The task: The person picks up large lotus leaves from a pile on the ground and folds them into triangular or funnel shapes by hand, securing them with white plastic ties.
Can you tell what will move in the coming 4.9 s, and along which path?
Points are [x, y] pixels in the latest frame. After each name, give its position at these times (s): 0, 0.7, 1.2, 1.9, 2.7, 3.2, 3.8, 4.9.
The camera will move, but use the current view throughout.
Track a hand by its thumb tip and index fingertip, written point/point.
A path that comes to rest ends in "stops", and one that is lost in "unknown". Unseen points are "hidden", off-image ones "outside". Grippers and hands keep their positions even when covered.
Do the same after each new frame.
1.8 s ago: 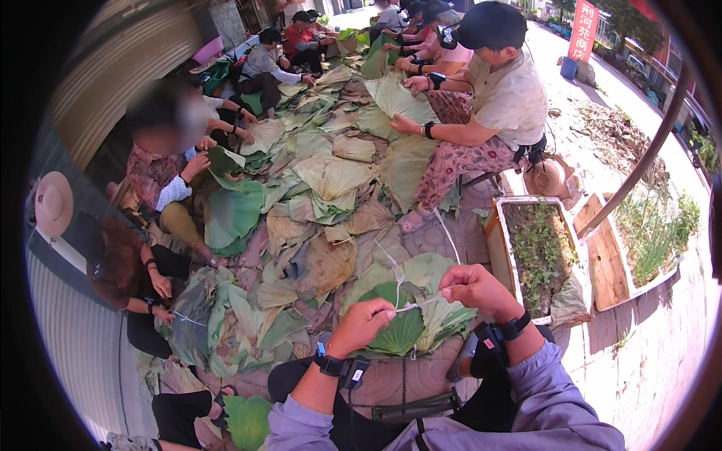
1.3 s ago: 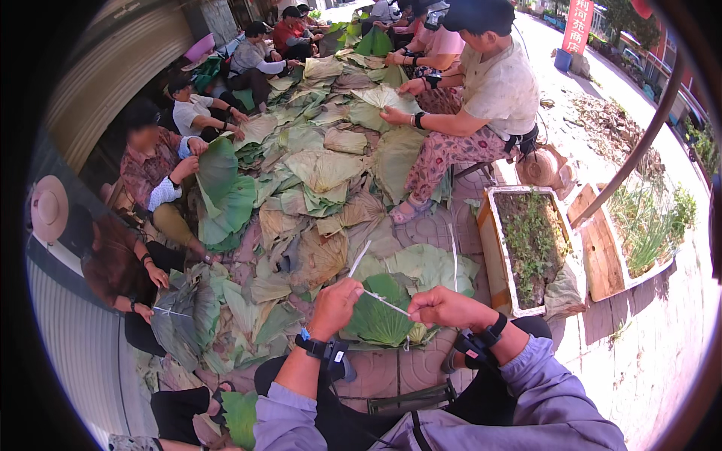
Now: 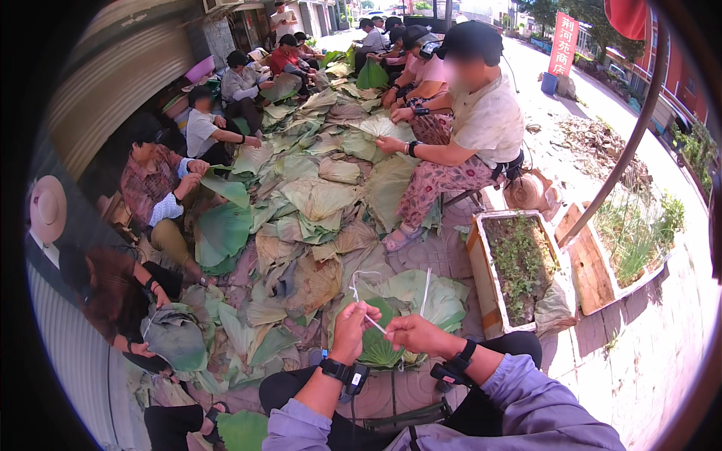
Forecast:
white plastic tie: [373, 321] [358, 313] [394, 286] [405, 284] [354, 218] [380, 308] [391, 334] [387, 281]
fan-shaped green lotus leaf: [379, 336] [379, 336] [379, 336] [364, 318] [327, 338] [319, 340] [338, 302] [378, 323]
left hand: [362, 304]/[372, 310] [335, 298]/[341, 293] [368, 354]/[369, 358] [381, 356]/[382, 361] [352, 355]/[353, 353] [344, 356]/[342, 354] [358, 334]/[356, 333] [392, 351]/[390, 353]
right hand: [387, 337]/[385, 340] [403, 333]/[401, 338] [411, 302]/[407, 307] [415, 299]/[411, 303] [342, 203]/[335, 202] [394, 342]/[392, 342] [398, 364]/[398, 365] [411, 359]/[410, 359]

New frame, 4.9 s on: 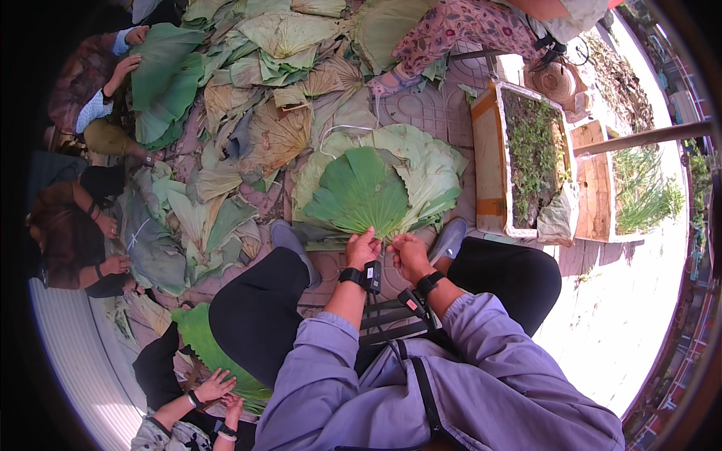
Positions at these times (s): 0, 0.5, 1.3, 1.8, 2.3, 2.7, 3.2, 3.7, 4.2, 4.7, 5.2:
white plastic tie: [370, 135] [371, 151] [383, 143] [381, 163] stops
left hand: [370, 227]/[368, 228] [376, 232]/[377, 238] [364, 216]/[363, 215] [352, 226]/[353, 222] [303, 246]/[306, 240] [204, 290]/[206, 279] [209, 323]/[210, 320] [260, 324]/[262, 323] [290, 320]/[292, 323] [311, 328]/[313, 329] [286, 297]/[288, 296]
right hand: [394, 241]/[392, 240] [383, 257]/[385, 258] [389, 284]/[397, 272] [396, 276]/[405, 272] [426, 242]/[422, 237] [439, 205]/[432, 206] [450, 215]/[441, 213] [457, 209]/[450, 209] [449, 204]/[444, 205] [443, 207]/[438, 209] [443, 206]/[440, 208]

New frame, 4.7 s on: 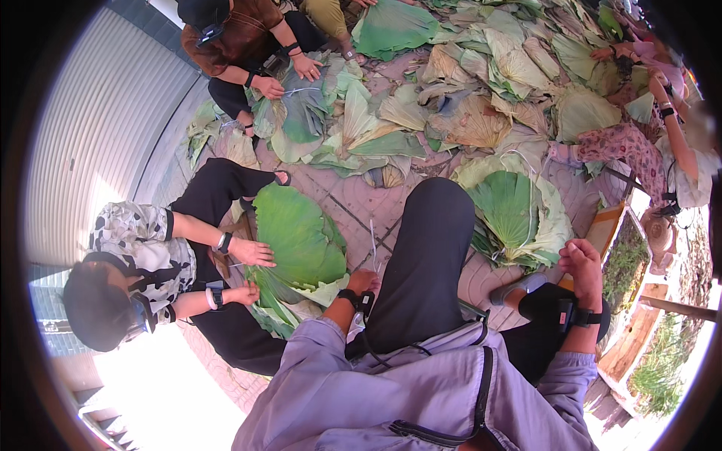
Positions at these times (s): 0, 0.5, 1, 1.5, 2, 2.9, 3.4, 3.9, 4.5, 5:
left hand: [377, 276]/[376, 278] [390, 233]/[391, 235] [398, 192]/[400, 192] [385, 242]/[387, 243] [387, 263]/[388, 266] [390, 259]/[391, 261] [391, 261]/[392, 261] [378, 232]/[379, 234] [390, 110]/[394, 112] [483, 70]/[483, 73]

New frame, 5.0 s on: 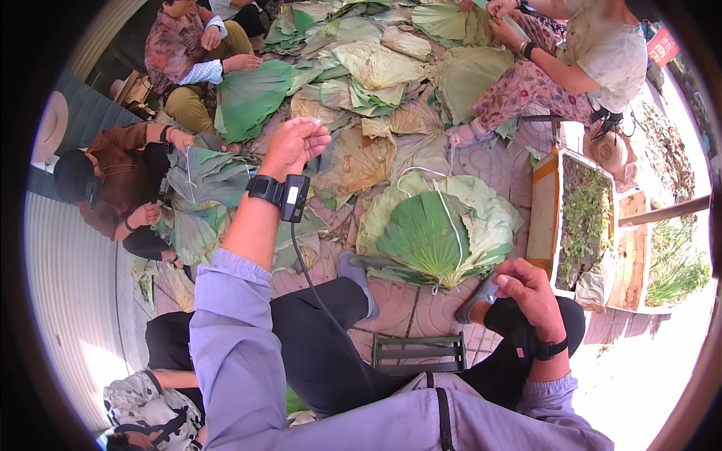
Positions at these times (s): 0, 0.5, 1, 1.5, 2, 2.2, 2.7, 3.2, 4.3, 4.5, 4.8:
withered brown lotus leaf: [357, 163] [357, 163] [357, 163] [322, 111] [340, 139] stops
pale lotus leaf with a green tip: hidden hidden hidden [353, 185] [353, 185] [352, 187] [350, 176] [282, 152] [478, 232] [526, 232] [523, 224]
left hand: [316, 123]/[320, 124] [370, 183]/[369, 185] [369, 184]/[371, 188] [312, 138]/[308, 136] [349, 194]/[347, 193] [349, 198]/[344, 197] [321, 165]/[321, 162] [245, 151]/[244, 147] [369, 214]/[379, 183] [418, 242]/[429, 201] [403, 233]/[412, 210]
right hand: [501, 279]/[499, 277] [507, 283]/[507, 283] [504, 283]/[505, 278] [504, 287]/[506, 281] [501, 288]/[505, 281] [502, 288]/[505, 279] [503, 289]/[507, 281] [508, 293]/[511, 287] [480, 271]/[506, 231] [496, 266]/[508, 245] [500, 283]/[496, 261]

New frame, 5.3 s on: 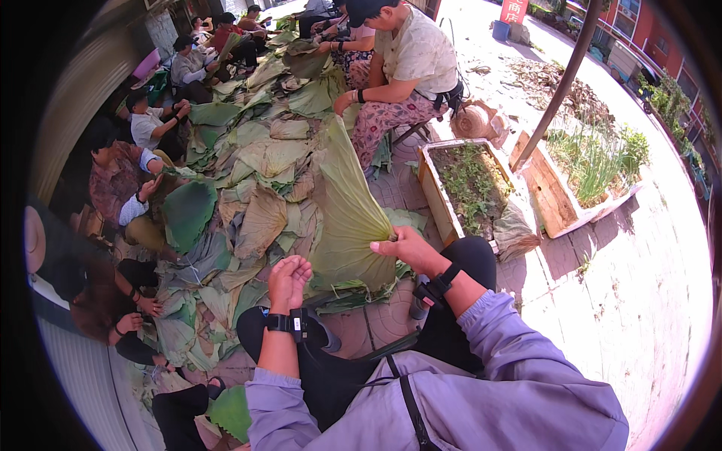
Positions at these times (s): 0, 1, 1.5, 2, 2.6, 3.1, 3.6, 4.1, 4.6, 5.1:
pale lotus leaf with a green tip: [344, 214] [346, 217] [357, 216] [321, 238] [322, 224] [334, 229] [345, 235] [346, 234] [347, 243] [344, 252]
left hand: [294, 259]/[296, 257] [293, 262]/[295, 259] [303, 260]/[304, 258] [320, 262]/[325, 252] [316, 274]/[317, 258] [331, 281]/[333, 265] [338, 284]/[337, 267] [316, 234]/[310, 211] [329, 238]/[333, 215] [322, 255]/[323, 241]
right hand: [373, 248]/[368, 238] [372, 246]/[369, 239] [379, 236]/[378, 230] [342, 300]/[346, 279] [346, 244]/[348, 221] [335, 213]/[334, 199] [340, 225]/[331, 218] [351, 235]/[340, 232] [357, 251]/[349, 247] [361, 248]/[354, 246]

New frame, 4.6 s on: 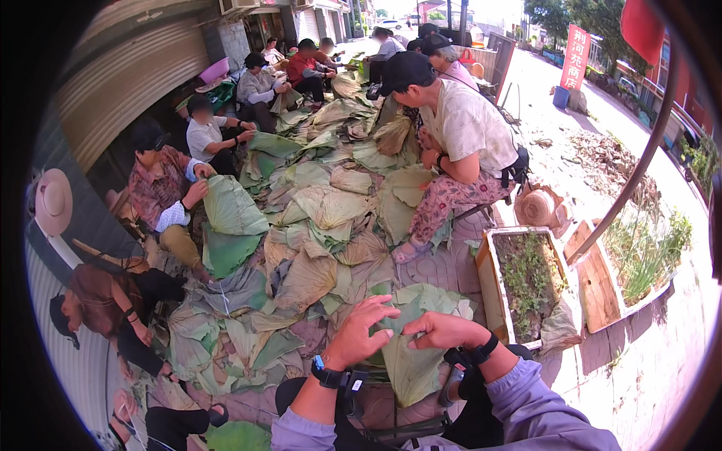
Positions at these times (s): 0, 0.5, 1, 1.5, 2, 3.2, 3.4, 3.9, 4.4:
pale lotus leaf with a green tip: [412, 355] [409, 362] [406, 357] [401, 357] [398, 360] [405, 356] stops
left hand: [387, 333]/[396, 311] [375, 347]/[378, 331] [384, 346]/[385, 336] [400, 338]/[401, 327] [401, 336]/[402, 325] [386, 340]/[387, 337] [386, 337]/[388, 333] [384, 332]/[387, 326] [389, 333]/[391, 328]
right hand: [413, 349]/[404, 342] [418, 349]/[410, 344] [426, 346]/[427, 341] [427, 355]/[428, 345] [422, 350]/[416, 348] [415, 342]/[419, 341] [417, 340]/[420, 339] [409, 335]/[417, 334] [409, 339]/[413, 334]

